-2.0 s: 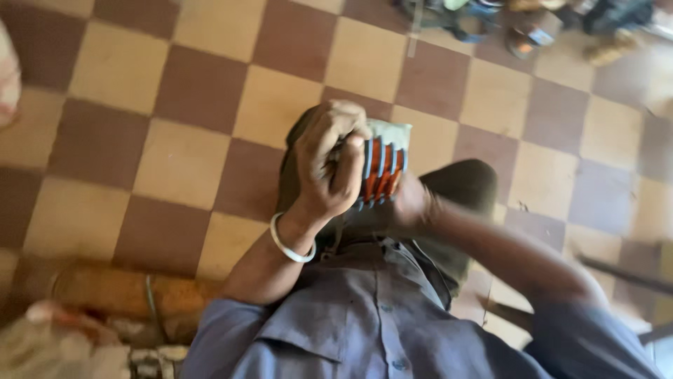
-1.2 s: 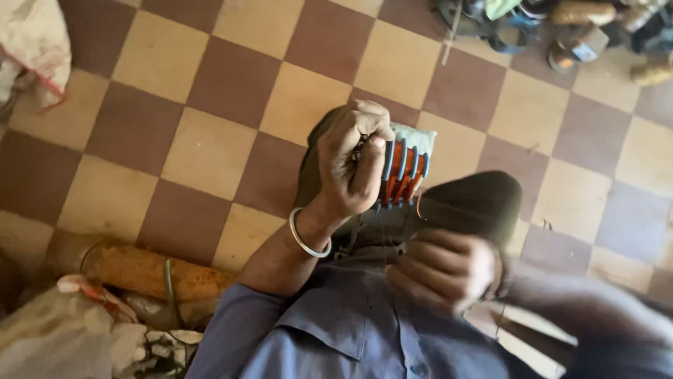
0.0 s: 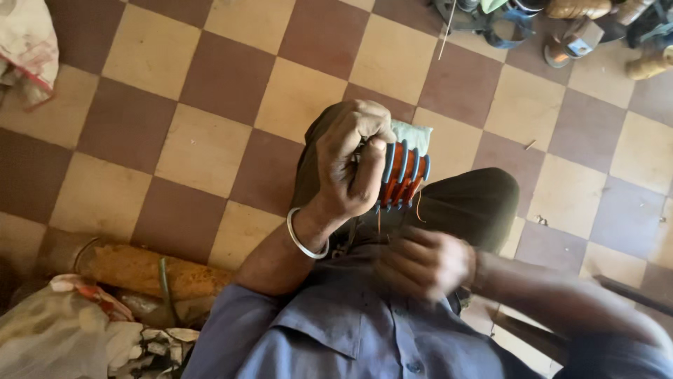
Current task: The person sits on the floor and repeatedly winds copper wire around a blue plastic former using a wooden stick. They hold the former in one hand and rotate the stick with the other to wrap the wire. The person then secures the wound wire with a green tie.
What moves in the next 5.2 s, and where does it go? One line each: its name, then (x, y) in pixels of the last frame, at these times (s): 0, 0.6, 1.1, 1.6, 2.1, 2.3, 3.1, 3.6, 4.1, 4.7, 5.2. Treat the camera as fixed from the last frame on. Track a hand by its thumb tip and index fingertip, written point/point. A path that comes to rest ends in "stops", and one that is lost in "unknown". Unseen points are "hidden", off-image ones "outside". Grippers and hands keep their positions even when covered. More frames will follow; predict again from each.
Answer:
blue plastic coil former: (401, 174) (393, 174) (393, 177) (411, 187) (422, 191) (396, 174) (416, 184) (409, 180) (417, 174) (404, 173) (395, 173)
thin copper wire: (379, 221) (376, 221) (387, 195) (403, 170) (411, 171) (377, 226) (405, 197) (395, 208) (401, 206) (382, 227) (384, 203)
left hand: (377, 135)/(384, 136) (373, 135)/(380, 136) (370, 137)/(378, 137) (392, 146)/(398, 149) (405, 148)/(410, 151) (375, 137)/(382, 138) (396, 149)/(403, 150) (389, 143)/(395, 142) (398, 133)/(406, 137) (381, 135)/(389, 135) (377, 129)/(381, 134)
right hand: (396, 255)/(384, 246) (386, 259)/(377, 248) (375, 219)/(364, 205) (384, 148)/(380, 133) (394, 147)/(390, 125) (405, 251)/(392, 248) (434, 216)/(425, 207) (376, 246)/(370, 231) (450, 245)/(428, 233) (410, 254)/(405, 244) (384, 214)/(375, 194)

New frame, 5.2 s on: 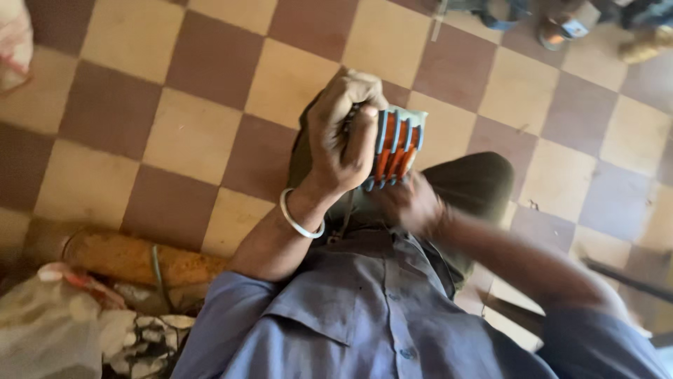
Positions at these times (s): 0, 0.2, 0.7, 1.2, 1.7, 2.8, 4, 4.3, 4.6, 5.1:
blue plastic coil former: (393, 148) (398, 147) (383, 138) (387, 144) (400, 150) (413, 162) (410, 165) (391, 147) (423, 161) (405, 156)
thin copper wire: (379, 183) (385, 182) (369, 194) (378, 170) (395, 143) (407, 146) (403, 144) (377, 177) (415, 125) (396, 164)
left hand: (374, 101)/(379, 106) (376, 106)/(383, 108) (360, 94)/(367, 96) (364, 101)/(370, 102) (381, 106)/(385, 111) (394, 121)/(400, 120) (393, 123)/(399, 126) (369, 107)/(374, 107) (405, 119)/(410, 123) (388, 115)/(397, 114)
right hand: (379, 195)/(369, 174) (411, 196)/(401, 190) (381, 223)/(370, 213) (368, 176)/(361, 155) (374, 126)/(366, 109) (463, 92)/(453, 79) (437, 114)/(428, 105) (371, 211)/(361, 207) (450, 81)/(440, 74) (444, 164)/(438, 149)

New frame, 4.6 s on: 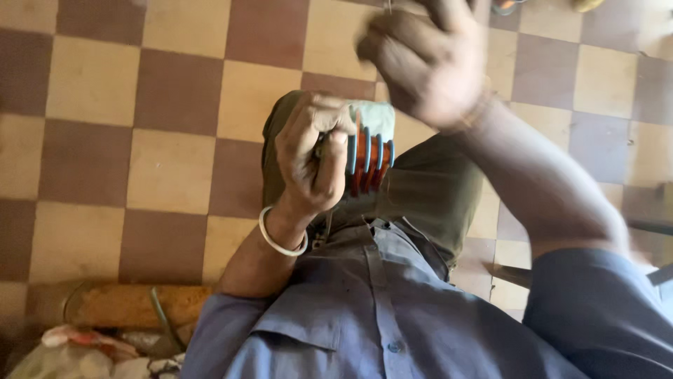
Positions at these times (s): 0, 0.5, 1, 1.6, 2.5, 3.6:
blue plastic coil former: (365, 161) (347, 160) (344, 148) (341, 154) (331, 152) (325, 169)
thin copper wire: (361, 124) (350, 167) (343, 193) (343, 182) (349, 168) (347, 152)
left hand: (337, 124)/(343, 127) (321, 123)/(329, 120) (314, 112)/(319, 110) (311, 117)/(320, 119) (302, 116)/(304, 108) (296, 133)/(301, 131)
right hand: (383, 74)/(371, 69) (397, 156)/(385, 144) (376, 232)/(360, 219) (377, 212)/(367, 204) (332, 160)/(329, 173) (319, 131)/(311, 120)

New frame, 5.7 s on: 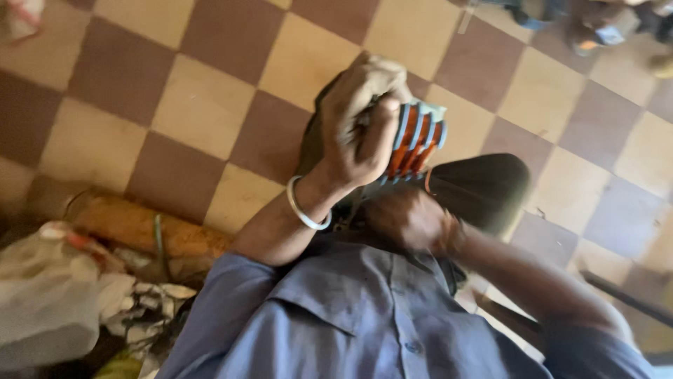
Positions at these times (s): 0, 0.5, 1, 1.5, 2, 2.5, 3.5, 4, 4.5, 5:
blue plastic coil former: (413, 141) (441, 168) (419, 140) (418, 152) (442, 165) (431, 155) (406, 150) (401, 158) (404, 168) (429, 185)
thin copper wire: (392, 174) (424, 148) (383, 219) (400, 167) (434, 153) (429, 152) (371, 207) (392, 177) (400, 175) (411, 152)
left hand: (394, 97)/(400, 97) (424, 123)/(429, 123) (399, 91)/(406, 91) (384, 107)/(393, 102) (413, 119)/(421, 120) (402, 113)/(411, 107) (368, 111)/(376, 109) (367, 117)/(374, 113) (368, 123)/(377, 124) (397, 140)/(405, 137)
right hand: (383, 211)/(375, 200) (413, 88)/(404, 77) (411, 264)/(398, 247) (377, 161)/(369, 148) (440, 52)/(439, 49) (444, 143)/(443, 139) (386, 260)/(375, 247) (389, 231)/(374, 219) (375, 176)/(374, 146) (421, 89)/(418, 85)

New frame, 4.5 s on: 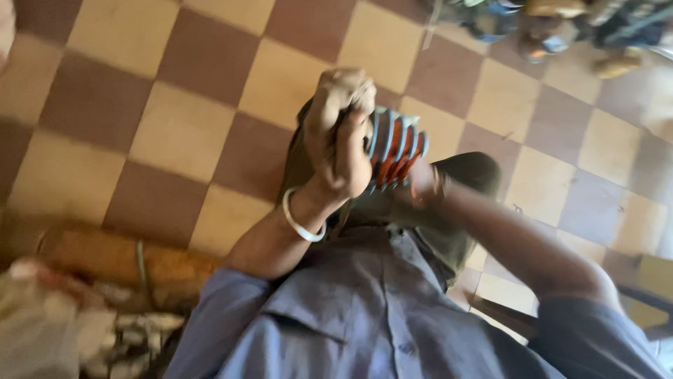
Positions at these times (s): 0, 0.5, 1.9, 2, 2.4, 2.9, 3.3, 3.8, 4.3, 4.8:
blue plastic coil former: (393, 149) (419, 162) (387, 140) (388, 141) (403, 151) (421, 157) (397, 135) (406, 137) (402, 125) (449, 157)
thin copper wire: (387, 168) (396, 146) (375, 170) (360, 210) (385, 163) (399, 139) (371, 198) (385, 166) (381, 196) (428, 147)
left hand: (355, 109)/(364, 108) (385, 121)/(392, 117) (349, 103)/(358, 101) (353, 104)/(361, 104) (365, 112)/(374, 107) (384, 115)/(394, 117) (357, 100)/(367, 96) (372, 97)/(380, 97) (364, 82)/(374, 80) (416, 119)/(424, 119)
right hand: (363, 172)/(360, 143) (399, 85)/(396, 81) (367, 210)/(356, 200) (385, 241)/(371, 228) (370, 149)/(366, 145) (401, 60)/(398, 61) (402, 241)/(394, 224) (357, 145)/(364, 126) (400, 232)/(403, 230) outside/(451, 41)

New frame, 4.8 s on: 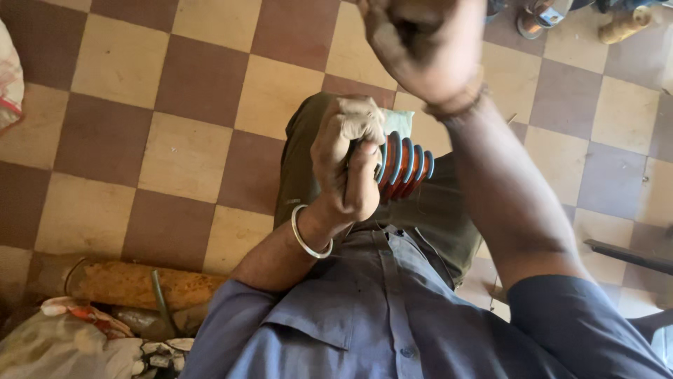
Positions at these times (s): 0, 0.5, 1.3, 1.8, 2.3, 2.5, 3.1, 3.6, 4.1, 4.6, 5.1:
blue plastic coil former: (402, 166) (364, 142) (357, 140) (399, 168) (370, 140) (375, 143) (367, 141) (382, 158) (402, 164) (389, 156) (372, 147)
thin copper wire: (390, 156) (361, 180) (355, 181) (386, 157) (352, 196) (362, 166) (349, 217) (375, 173) (384, 145) (376, 154) (364, 171)
left hand: (365, 135)/(372, 134) (324, 111)/(331, 109) (320, 110)/(326, 111) (359, 138)/(368, 134) (327, 107)/(337, 104) (335, 111)/(344, 110) (329, 111)/(335, 108) (343, 127)/(349, 126) (365, 129)/(375, 132) (354, 126)/(362, 125) (334, 119)/(342, 118)
right hand: (367, 8)/(395, 52) (345, 206)/(346, 207) (361, 222)/(348, 208) (344, 116)/(354, 105) (352, 216)/(348, 208) (414, 240)/(406, 234) (373, 247)/(362, 240) (356, 130)/(362, 106) (379, 69)/(379, 69) (403, 128)/(402, 124) (410, 210)/(389, 219)

